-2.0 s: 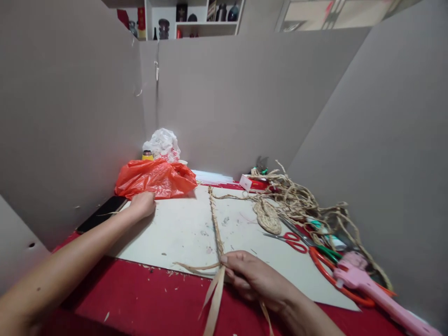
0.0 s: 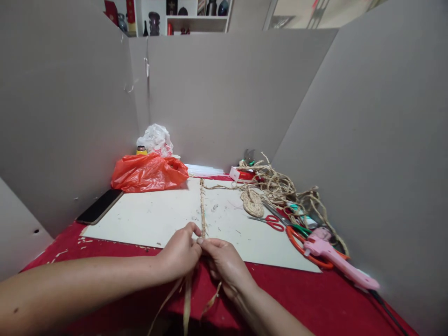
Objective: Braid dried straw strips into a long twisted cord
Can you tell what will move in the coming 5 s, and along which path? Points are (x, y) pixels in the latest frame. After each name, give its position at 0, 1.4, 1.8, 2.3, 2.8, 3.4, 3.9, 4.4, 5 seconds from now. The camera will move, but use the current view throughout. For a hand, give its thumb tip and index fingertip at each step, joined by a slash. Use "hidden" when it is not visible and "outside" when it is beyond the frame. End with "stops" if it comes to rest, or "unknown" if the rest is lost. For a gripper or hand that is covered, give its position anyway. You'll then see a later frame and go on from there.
left hand: (200, 247)/(202, 239) (215, 243)/(209, 253) (217, 245)/(206, 248) (215, 244)/(207, 247) (213, 247)/(209, 253) (210, 254)/(213, 256) (216, 246)/(209, 253) (211, 251)/(213, 256) (219, 247)/(211, 261)
right hand: (198, 238)/(204, 252) (209, 246)/(212, 243) (210, 252)/(212, 239) (210, 252)/(211, 239) (220, 244)/(226, 256) (205, 262)/(204, 277) (229, 233)/(235, 251) (211, 252)/(214, 265) (219, 267)/(210, 266)

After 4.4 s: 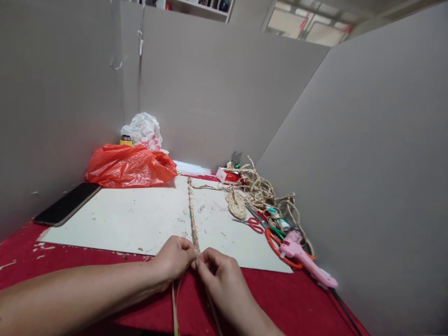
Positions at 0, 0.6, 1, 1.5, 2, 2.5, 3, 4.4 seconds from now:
left hand: (197, 256)/(198, 262) (206, 253)/(196, 267) (205, 251)/(197, 260) (196, 255)/(194, 263) (189, 258)/(192, 270) (199, 278)/(199, 273) (197, 254)/(190, 267) (204, 258)/(195, 266)
right hand: (196, 258)/(199, 271) (203, 273)/(194, 272) (210, 249)/(206, 239) (192, 247)/(193, 263) (191, 252)/(192, 264) (189, 258)/(197, 271) (194, 258)/(198, 268) (194, 245)/(195, 265)

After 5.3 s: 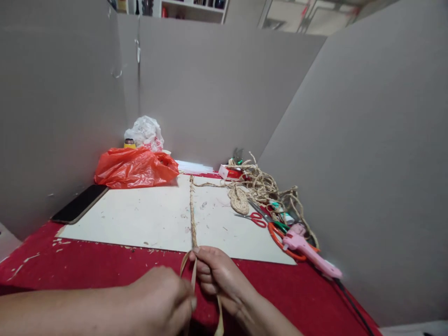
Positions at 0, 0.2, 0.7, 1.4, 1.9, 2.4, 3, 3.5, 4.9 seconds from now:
braided straw cord: (194, 237) (194, 234) (193, 228) (180, 206) (189, 196) (187, 181) (180, 174) (180, 180) (182, 186)
left hand: (192, 289)/(185, 311) (191, 235)/(189, 249) (199, 242)/(201, 252) (184, 217)/(179, 225) (194, 208)/(190, 210) (188, 184)/(187, 188) (177, 170)/(178, 177) (176, 173)/(178, 178) (179, 176)/(181, 179)
right hand: (193, 248)/(193, 259) (193, 247)/(194, 257) (194, 246)/(194, 256) (205, 226)/(201, 227) (189, 174)/(191, 175) (189, 159)/(194, 166) (186, 171)/(185, 173) (182, 184)/(184, 182) (186, 184)/(185, 180)

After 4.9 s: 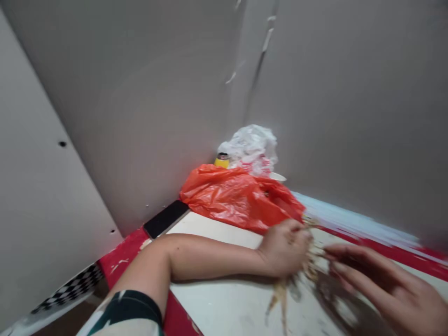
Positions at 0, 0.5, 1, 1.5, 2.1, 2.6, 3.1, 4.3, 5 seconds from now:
braided straw cord: (309, 257) (319, 250) (316, 253) (338, 250) (337, 248) (332, 210) (317, 217) (376, 242) (346, 241)
left hand: (304, 232)/(306, 238) (332, 230)/(321, 235) (338, 220)/(321, 228) (351, 225)/(340, 237) (346, 229)/(341, 237) (289, 198)/(279, 205) (314, 217)/(302, 225) (390, 263)/(353, 227) (343, 249)/(348, 252)
right hand: (326, 260)/(322, 248) (340, 260)/(329, 263) (336, 266)/(326, 270) (350, 262)/(355, 278) (359, 250)/(370, 270) unknown

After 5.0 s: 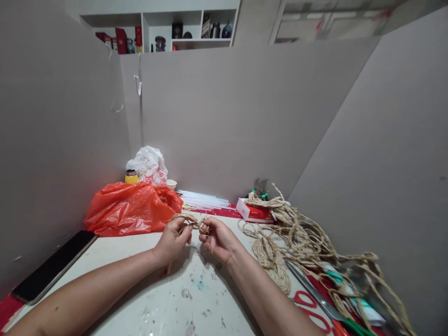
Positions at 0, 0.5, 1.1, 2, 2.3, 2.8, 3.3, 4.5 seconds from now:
braided straw cord: (194, 222) (195, 223) (192, 227) (201, 233) (204, 235) (204, 229) (210, 229) (201, 229)
left hand: (192, 227)/(195, 228) (189, 228)/(194, 232) (193, 237)/(199, 239) (193, 240)/(206, 235) (193, 242)/(206, 225) (195, 238)/(202, 224) (205, 240)/(206, 231) (201, 227)/(201, 224)
right hand: (204, 223)/(206, 226) (205, 220)/(204, 223) (195, 231)/(196, 239) (207, 234)/(208, 237) (210, 234)/(210, 237) (213, 222)/(217, 224) (220, 214)/(222, 216) (199, 207)/(200, 208)

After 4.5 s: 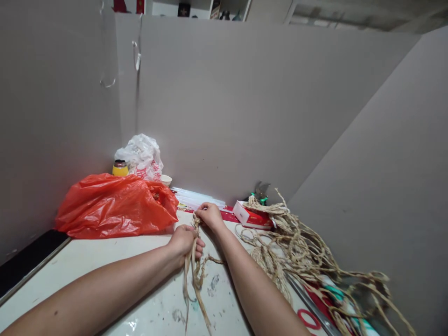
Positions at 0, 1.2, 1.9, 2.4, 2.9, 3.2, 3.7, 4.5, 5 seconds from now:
left hand: (196, 232)/(196, 229) (196, 234)/(197, 237) (200, 232)/(200, 232) (205, 233)/(199, 235) (205, 230)/(198, 233) (205, 230)/(198, 232) (204, 228)/(194, 234) (203, 236)/(197, 237) (203, 235)/(195, 238)
right hand: (193, 208)/(194, 209) (270, 286)/(267, 292) (206, 235)/(209, 246) (201, 239)/(205, 242) (199, 237)/(200, 240) (200, 237)/(199, 241) (199, 240)/(208, 243) (201, 238)/(210, 246) (202, 242)/(206, 244)

